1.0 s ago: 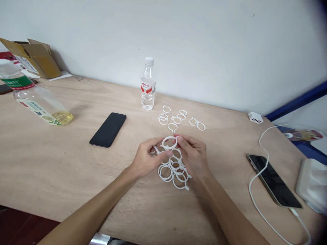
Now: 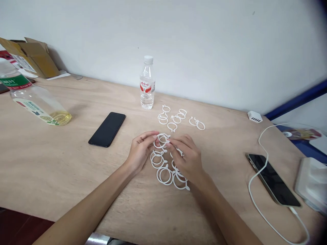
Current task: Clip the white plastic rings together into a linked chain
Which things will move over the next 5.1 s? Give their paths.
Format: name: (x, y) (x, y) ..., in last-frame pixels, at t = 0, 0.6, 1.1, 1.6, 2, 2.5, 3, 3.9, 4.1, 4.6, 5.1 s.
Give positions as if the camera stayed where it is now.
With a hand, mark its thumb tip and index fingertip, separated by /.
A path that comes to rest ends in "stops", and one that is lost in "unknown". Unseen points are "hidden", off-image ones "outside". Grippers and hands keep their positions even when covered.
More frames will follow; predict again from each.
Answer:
bunch of linked white plastic rings: (168, 168) (168, 168) (172, 165) (171, 166) (172, 167) (174, 165) (173, 165) stops
white plastic ring: (172, 127) (172, 127) (172, 127) (168, 139) (166, 144) hidden hidden hidden hidden hidden hidden
white plastic ring: (176, 120) (176, 120) (176, 120) (176, 120) (176, 120) (177, 119) (173, 126) hidden hidden hidden hidden
white plastic ring: (163, 120) (163, 120) (163, 120) (163, 120) (163, 120) (163, 120) (163, 120) (163, 120) (163, 121) (165, 129) (165, 141)
left hand: (158, 135)/(158, 133) (169, 147)/(167, 138) (169, 153)/(168, 141) (169, 149)/(161, 128) (166, 152)/(167, 140) (162, 152)/(168, 138) (165, 145)/(162, 130) (161, 152)/(167, 137) (164, 154)/(171, 138) (162, 142)/(162, 132) (165, 148)/(165, 134)
right hand: (169, 144)/(162, 142) (172, 143)/(170, 142) (177, 131)/(173, 126) (172, 132)/(169, 138) (172, 139)/(168, 136) (177, 127)/(174, 122) (176, 129)/(173, 133) (168, 125)/(163, 130) (164, 126)/(161, 124) (171, 130)/(169, 133) (170, 138)/(165, 133)

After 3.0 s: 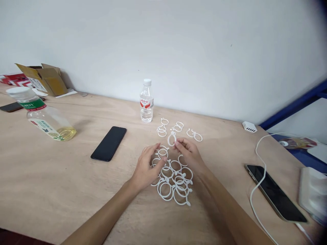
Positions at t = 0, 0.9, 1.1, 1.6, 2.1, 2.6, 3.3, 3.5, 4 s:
white plastic ring: (162, 133) (162, 133) (162, 134) (164, 142) (164, 154) (163, 156) hidden hidden hidden
left hand: (164, 158)/(162, 144) (161, 165)/(166, 150) (163, 167)/(169, 151) (161, 155)/(161, 146) (164, 162)/(164, 148) (165, 165)/(167, 149) (162, 161)/(164, 150) (164, 164)/(167, 153) (164, 162)/(167, 154)
right hand: (174, 142)/(172, 146) (167, 139)/(163, 143) (164, 138)/(160, 137) (169, 143)/(168, 146) (168, 152)/(164, 147) (166, 153)/(164, 154) (171, 135)/(169, 135) (177, 132)/(173, 129) (177, 133)/(176, 128)

